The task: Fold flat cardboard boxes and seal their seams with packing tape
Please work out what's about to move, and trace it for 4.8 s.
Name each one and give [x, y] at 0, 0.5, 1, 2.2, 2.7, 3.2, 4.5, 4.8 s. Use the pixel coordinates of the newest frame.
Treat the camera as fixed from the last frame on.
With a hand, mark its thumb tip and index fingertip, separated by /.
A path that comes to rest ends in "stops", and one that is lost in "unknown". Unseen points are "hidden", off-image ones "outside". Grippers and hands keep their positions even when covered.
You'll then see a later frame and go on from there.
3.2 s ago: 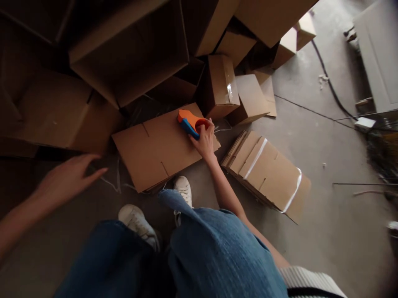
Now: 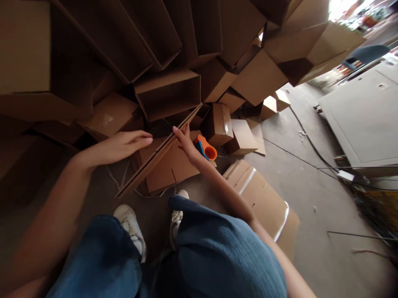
long brown cardboard box: [162, 152] [167, 158] [166, 154] [149, 153] [152, 153] [144, 155] [168, 152] [167, 151]
left hand: [155, 143]/[157, 138] [178, 146]/[171, 135] [164, 139]/[166, 126] [128, 123]/[119, 114] unknown
right hand: [175, 126]/[188, 122] [180, 131]/[186, 125] [186, 137]/[184, 128] [199, 153]/[192, 134] [195, 142]/[189, 132] [172, 148]/[184, 133] [213, 132]/[198, 150] [180, 161]/[193, 159]

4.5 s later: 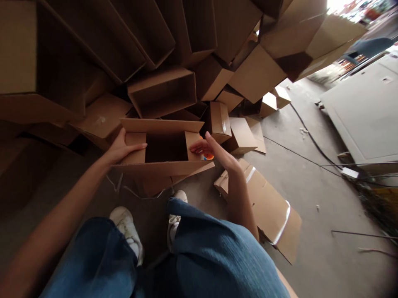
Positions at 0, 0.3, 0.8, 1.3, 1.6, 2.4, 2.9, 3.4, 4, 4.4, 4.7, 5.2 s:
long brown cardboard box: [162, 152] [162, 152] [160, 151] [164, 151] [166, 152] [164, 155] [168, 154] [166, 144] [164, 137] [164, 136] [162, 138] [161, 138]
left hand: [147, 142]/[136, 129] [148, 140]/[136, 127] [128, 129]/[115, 125] [159, 169]/[142, 167] [160, 166]/[138, 168] [165, 148]/[162, 134] [163, 168]/[162, 117] [162, 167]/[164, 128] [163, 164]/[161, 134] [162, 158]/[159, 130] [159, 162]/[160, 138] [158, 162]/[160, 138]
right hand: [205, 131]/[192, 150] [171, 162]/[186, 160] [164, 163]/[185, 165] [164, 163]/[184, 163] [164, 159]/[183, 161] [166, 148]/[168, 143] [169, 146]/[182, 116] [174, 138]/[178, 116] [173, 140]/[179, 117] [174, 141]/[178, 131] [175, 143]/[176, 149] [170, 142]/[171, 129]

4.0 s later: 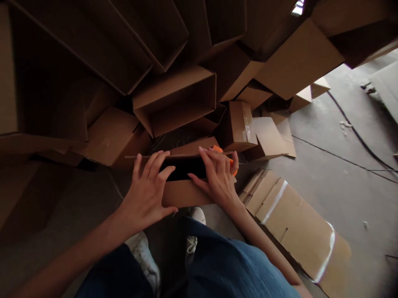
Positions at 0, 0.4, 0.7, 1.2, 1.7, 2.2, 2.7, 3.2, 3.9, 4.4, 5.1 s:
orange and blue tape dispenser: [224, 159] [224, 159] [224, 159] [224, 159] [224, 159] [224, 159] [248, 140] [221, 128] [192, 173] [199, 178] [209, 185]
long brown cardboard box: [182, 180] [182, 181] [179, 180] [178, 179] [177, 180] [177, 179] [179, 174] [179, 177] [161, 178] stops
left hand: [180, 202]/[176, 169] [178, 196]/[173, 165] [174, 202]/[175, 174] [173, 201]/[175, 174] [169, 198]/[172, 173] [167, 196]/[171, 175] [168, 189]/[174, 164] [170, 194]/[174, 171] [141, 178]/[151, 183] [163, 193]/[175, 198] [162, 194]/[175, 195]
right hand: [191, 171]/[199, 146] [192, 173]/[197, 159] [194, 176]/[195, 181] [188, 173]/[187, 153] [194, 168]/[189, 149] [223, 171]/[222, 168] [247, 153]/[247, 151] [247, 107]/[240, 138] [191, 148]/[208, 163] unknown

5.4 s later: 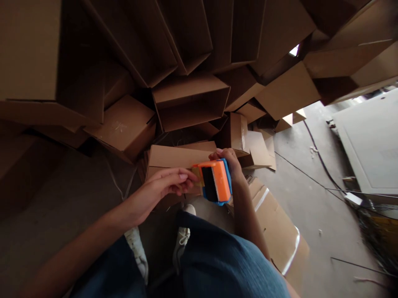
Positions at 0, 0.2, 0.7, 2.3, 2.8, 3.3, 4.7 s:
orange and blue tape dispenser: [213, 180] [213, 181] [215, 181] [236, 176] stops
left hand: [189, 176]/[198, 181] [189, 175]/[198, 180] [193, 174]/[199, 169] [214, 188]/[226, 172] [215, 190]/[227, 175] [215, 194]/[226, 173] [212, 187]/[216, 175]
right hand: [217, 146]/[228, 163] [216, 147]/[228, 163] [218, 148]/[227, 163] [225, 149]/[224, 162] [225, 150]/[225, 162] [225, 148]/[225, 162] [222, 147]/[226, 162]

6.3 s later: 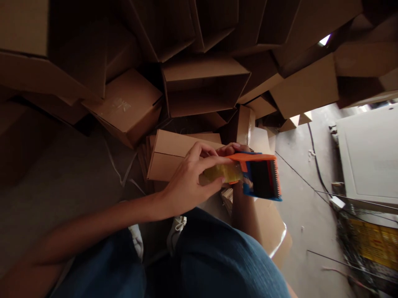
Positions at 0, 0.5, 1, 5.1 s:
orange and blue tape dispenser: [246, 172] [241, 175] [235, 181] [236, 178]
left hand: [222, 177]/[235, 164] [228, 171]/[226, 174] [213, 176]/[214, 179] [231, 170]/[221, 176]

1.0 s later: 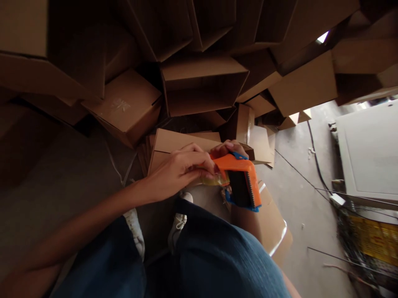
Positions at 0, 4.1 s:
left hand: [212, 173]/[213, 177] [230, 167]/[220, 173]

